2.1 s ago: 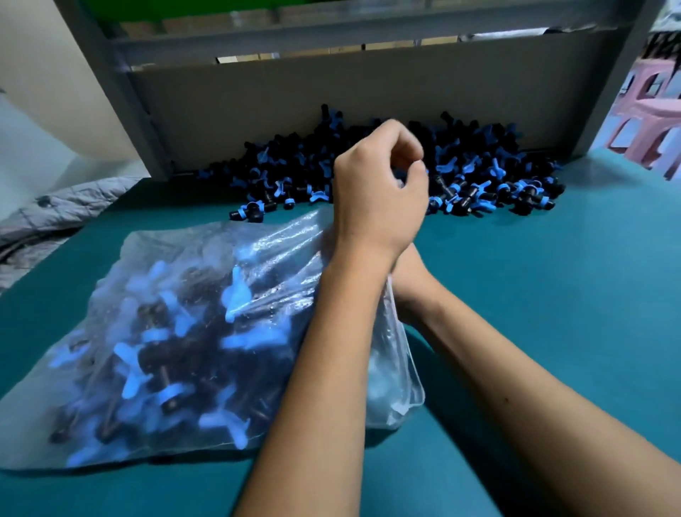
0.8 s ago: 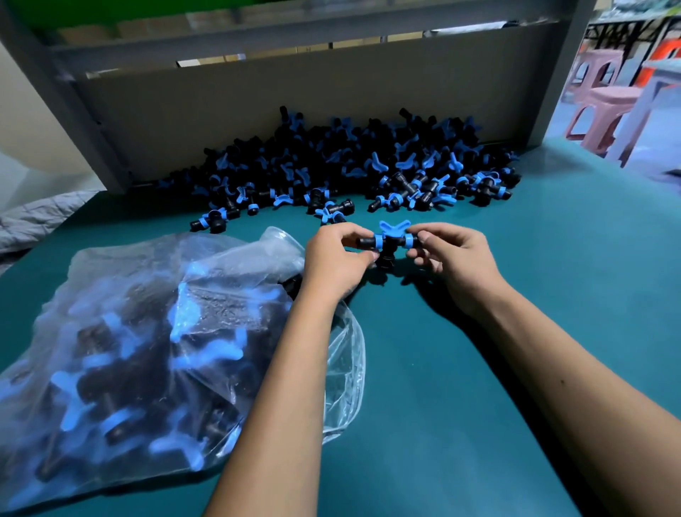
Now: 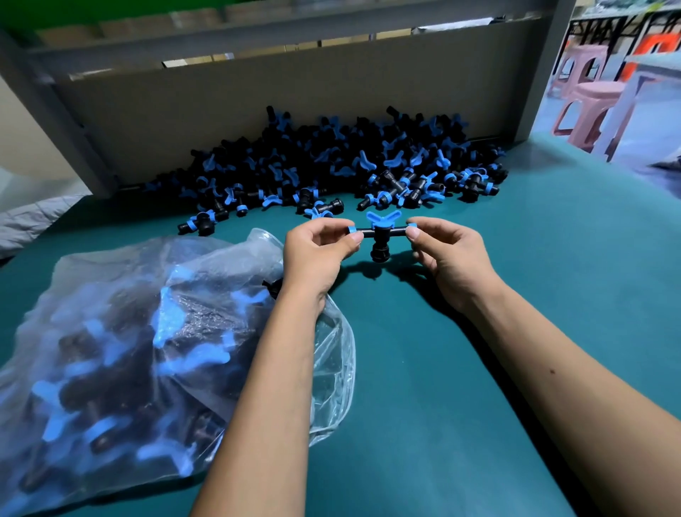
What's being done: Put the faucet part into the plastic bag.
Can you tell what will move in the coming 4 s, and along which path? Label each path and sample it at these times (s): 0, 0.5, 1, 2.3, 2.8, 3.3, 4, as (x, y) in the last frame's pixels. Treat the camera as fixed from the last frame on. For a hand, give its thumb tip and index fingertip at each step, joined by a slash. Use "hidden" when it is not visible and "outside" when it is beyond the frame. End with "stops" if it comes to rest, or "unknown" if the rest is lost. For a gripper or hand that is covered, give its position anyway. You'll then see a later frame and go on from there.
clear plastic bag of faucet parts: (165, 368) (165, 368) (165, 368) (138, 360) (129, 362) (166, 362) (170, 359)
left hand: (358, 239)/(352, 228) (370, 251)/(363, 240) (367, 228)/(358, 237) (326, 204)/(382, 151) (333, 204)/(381, 159) (345, 251)/(363, 245) (342, 252)/(355, 244)
right hand: (408, 232)/(409, 226) (392, 245)/(394, 235) (371, 255)/(393, 239) unknown

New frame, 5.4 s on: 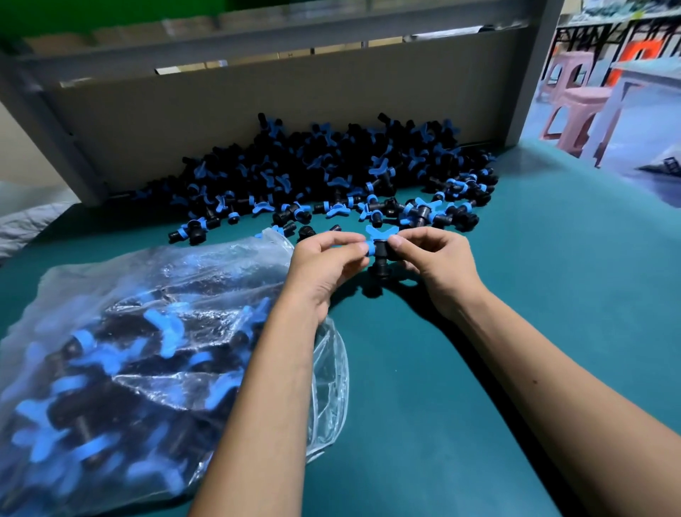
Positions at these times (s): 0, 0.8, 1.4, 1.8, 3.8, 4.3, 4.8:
black and blue faucet valve: (381, 249) (373, 245) (379, 235) (377, 230) hidden hidden hidden
black and blue faucet valve: hidden hidden hidden hidden hidden (360, 244) (382, 252)
left hand: (364, 251)/(365, 245) (354, 252)/(353, 245) (360, 249)/(353, 246) (371, 230)/(360, 234) (322, 234)/(343, 242) (324, 236)/(341, 228) (372, 269)/(364, 257)
right hand: (389, 239)/(393, 241) (391, 246)/(392, 237) (404, 229)/(410, 228) (384, 244)/(389, 241) (338, 254)/(330, 235) (367, 242)/(367, 237) (399, 231)/(397, 243)

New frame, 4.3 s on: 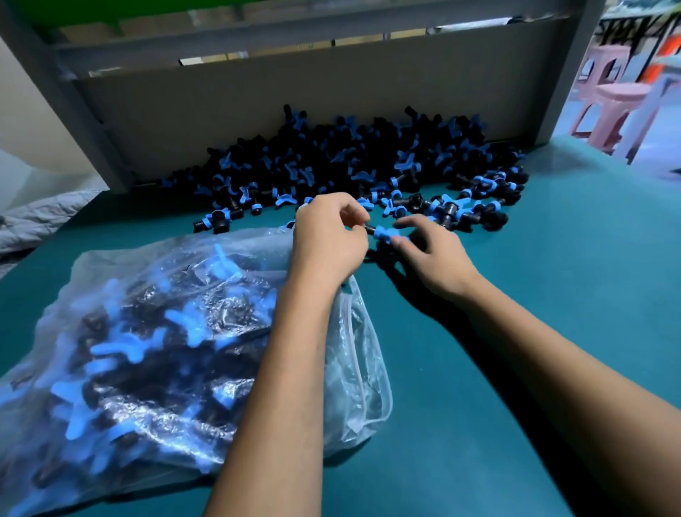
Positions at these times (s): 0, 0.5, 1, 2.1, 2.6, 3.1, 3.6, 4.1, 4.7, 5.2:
black and blue faucet valve: (385, 240) (410, 248) (411, 240) (411, 238) (406, 231) (418, 220) (411, 220) (392, 243) (373, 299) hidden
left hand: (351, 231)/(369, 222) (399, 266)/(391, 253) (398, 235)/(396, 236) (387, 250)/(381, 241) (388, 219)/(385, 238) (313, 268)/(362, 273) (305, 274)/(353, 258) (297, 269)/(328, 265) (331, 237)/(343, 249) unknown
right hand: (393, 238)/(393, 232) (428, 228)/(426, 241) (427, 234)/(424, 242) (440, 225)/(436, 234) (405, 253)/(413, 235) (438, 226)/(411, 243) (428, 229)/(413, 247) (396, 260)/(400, 240) (367, 292)/(366, 272) unknown

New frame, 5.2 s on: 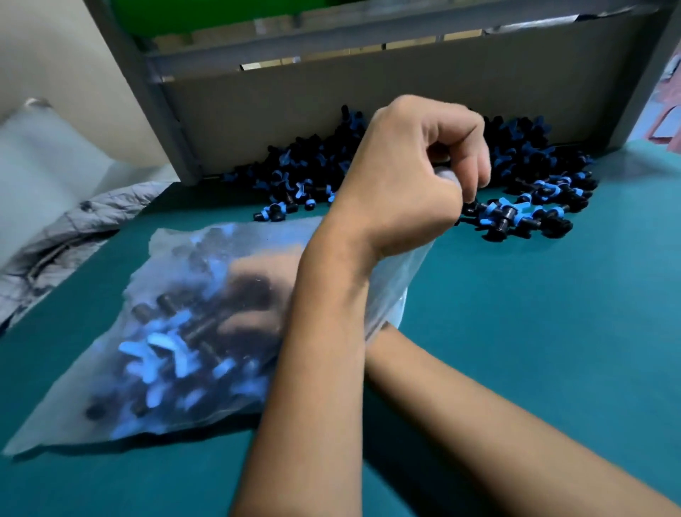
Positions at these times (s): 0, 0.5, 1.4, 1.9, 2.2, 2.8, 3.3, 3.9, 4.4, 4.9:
clear plastic bag of faucet parts: (252, 334) (249, 332) (251, 328) (251, 328) (251, 328) (251, 328) (251, 328) (249, 334) (221, 334) (242, 337)
black and blue faucet valve: hidden hidden (475, 242) (462, 254) (464, 244) (466, 235) (477, 222) (444, 242) hidden hidden

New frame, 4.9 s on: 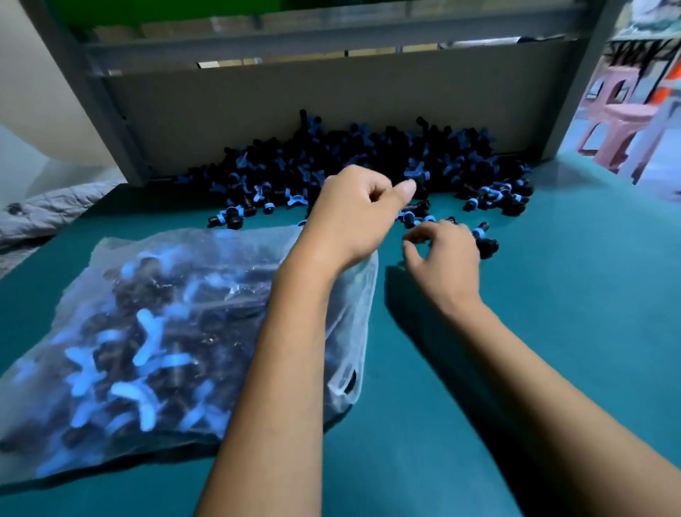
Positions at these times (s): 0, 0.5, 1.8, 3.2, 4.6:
black and blue faucet valve: (481, 242) (475, 242) (402, 253) (448, 220) hidden
left hand: (409, 179)/(369, 221) (387, 228)/(368, 248) (398, 257)/(389, 251) (410, 221)/(369, 276) (411, 146)/(359, 203)
right hand: (405, 244)/(402, 240) (462, 245)/(468, 235) (415, 257)/(418, 249) (453, 240)/(437, 236) (369, 240)/(357, 244)

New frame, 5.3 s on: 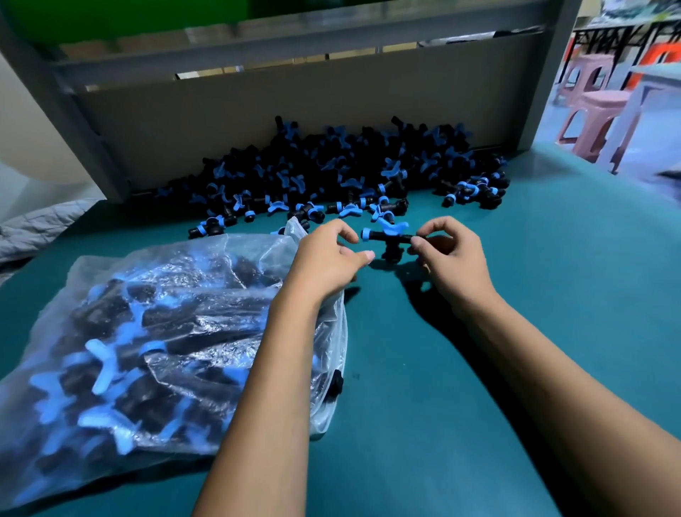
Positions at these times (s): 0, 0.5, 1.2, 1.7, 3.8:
clear plastic bag of faucet parts: (176, 357) (176, 357) (176, 357) (176, 357) (159, 362)
black and blue faucet valve: (392, 239) (385, 257) (387, 257) (384, 244) hidden
left hand: (370, 253)/(357, 246) (385, 257)/(363, 249) (381, 260)/(362, 256) (379, 232)/(357, 246) (347, 149)/(301, 206)
right hand: (414, 240)/(420, 240) (394, 253)/(396, 261) (397, 256)/(398, 254) (376, 267)/(397, 255) (352, 248)/(333, 250)

